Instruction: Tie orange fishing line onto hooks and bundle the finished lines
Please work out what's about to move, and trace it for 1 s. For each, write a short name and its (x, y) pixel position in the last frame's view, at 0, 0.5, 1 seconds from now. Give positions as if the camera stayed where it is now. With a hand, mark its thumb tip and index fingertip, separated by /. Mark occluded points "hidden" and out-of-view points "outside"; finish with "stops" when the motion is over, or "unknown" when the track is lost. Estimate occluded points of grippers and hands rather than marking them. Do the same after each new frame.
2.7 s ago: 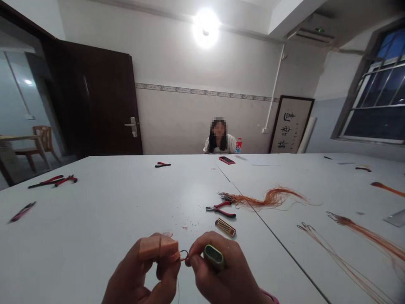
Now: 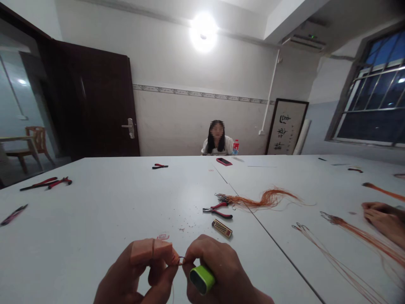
green lighter: (202, 279) (206, 270) (209, 280)
right hand: (196, 271)/(187, 272) (194, 258)/(182, 257) (184, 283)/(172, 268)

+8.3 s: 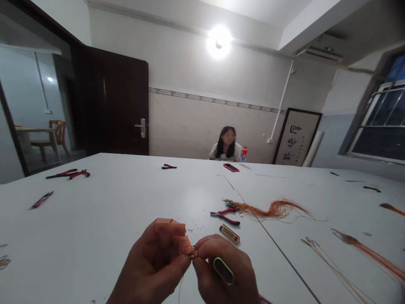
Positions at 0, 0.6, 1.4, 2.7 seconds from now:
green lighter: (223, 271) (204, 233) (198, 233) (218, 256)
fishing hook with orange line: (194, 253) (182, 227) (179, 224) (192, 244)
left hand: (196, 253)/(182, 237) (179, 230)/(172, 217) (176, 226)/(168, 215) (191, 246)/(184, 236)
right hand: (199, 257)/(196, 268) (197, 237)/(193, 246) (196, 244)/(194, 241) (198, 250)/(194, 253)

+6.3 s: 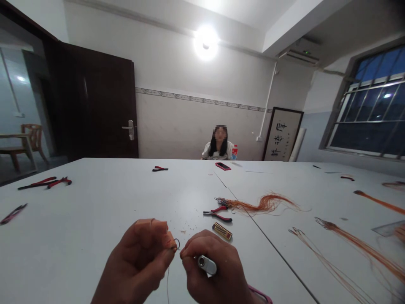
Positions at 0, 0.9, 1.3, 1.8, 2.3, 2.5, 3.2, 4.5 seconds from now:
green lighter: (207, 266) (205, 245) (207, 253) (200, 239) (204, 242) (204, 250) (206, 253) (205, 261)
fishing hook with orange line: (176, 245) (179, 238) (184, 242) (173, 231) (179, 243) (183, 244) (175, 239) (181, 246)
right hand: (192, 255)/(186, 270) (179, 261)/(183, 241) (184, 248)/(183, 252) (190, 235)/(189, 248) (183, 246)/(185, 241) (186, 248)/(185, 253) (188, 253)/(185, 258) (185, 256)/(182, 255)

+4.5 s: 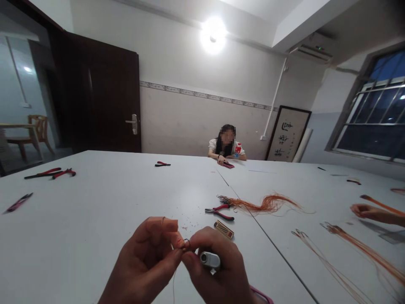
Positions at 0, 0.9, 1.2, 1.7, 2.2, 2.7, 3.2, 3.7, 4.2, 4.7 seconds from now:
green lighter: (210, 261) (213, 261) (210, 252) (211, 263) (213, 271) (208, 266) (211, 266) (215, 266) (216, 268) (206, 235)
fishing hook with orange line: (185, 244) (184, 243) (181, 238) (186, 246) (184, 247) (181, 241) (181, 244) (187, 247) (183, 245) (177, 228)
left hand: (186, 245)/(176, 228) (182, 243)/(174, 227) (181, 238)/(170, 225) (181, 249)/(174, 236) (179, 248)/(172, 235) (173, 246)/(166, 235) (174, 246)/(169, 239) (179, 249)/(175, 242) (177, 245)/(172, 236) (174, 232)/(169, 219)
right hand: (189, 255)/(186, 254) (194, 255)/(192, 262) (191, 250)/(189, 253) (188, 252)/(186, 254) (193, 259)/(190, 266) (186, 258)/(181, 256) unknown

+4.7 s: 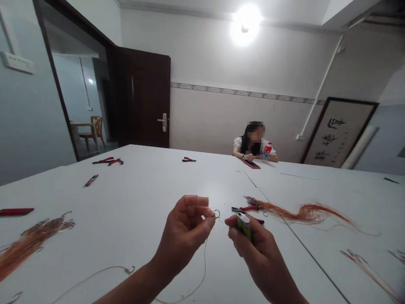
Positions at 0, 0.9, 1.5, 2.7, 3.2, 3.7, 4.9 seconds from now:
green lighter: (244, 226) (245, 231) (237, 224) (246, 218) (243, 213) (245, 226) (253, 252)
fishing hook with orange line: (216, 215) (220, 218) (220, 217) (220, 218) (217, 217) (216, 216) (225, 226)
right hand: (232, 227)/(228, 225) (233, 229)/(234, 230) (231, 228)/(225, 221) (232, 226)/(238, 194) (238, 220)/(233, 196) (235, 229)/(235, 209) (228, 240)/(226, 236)

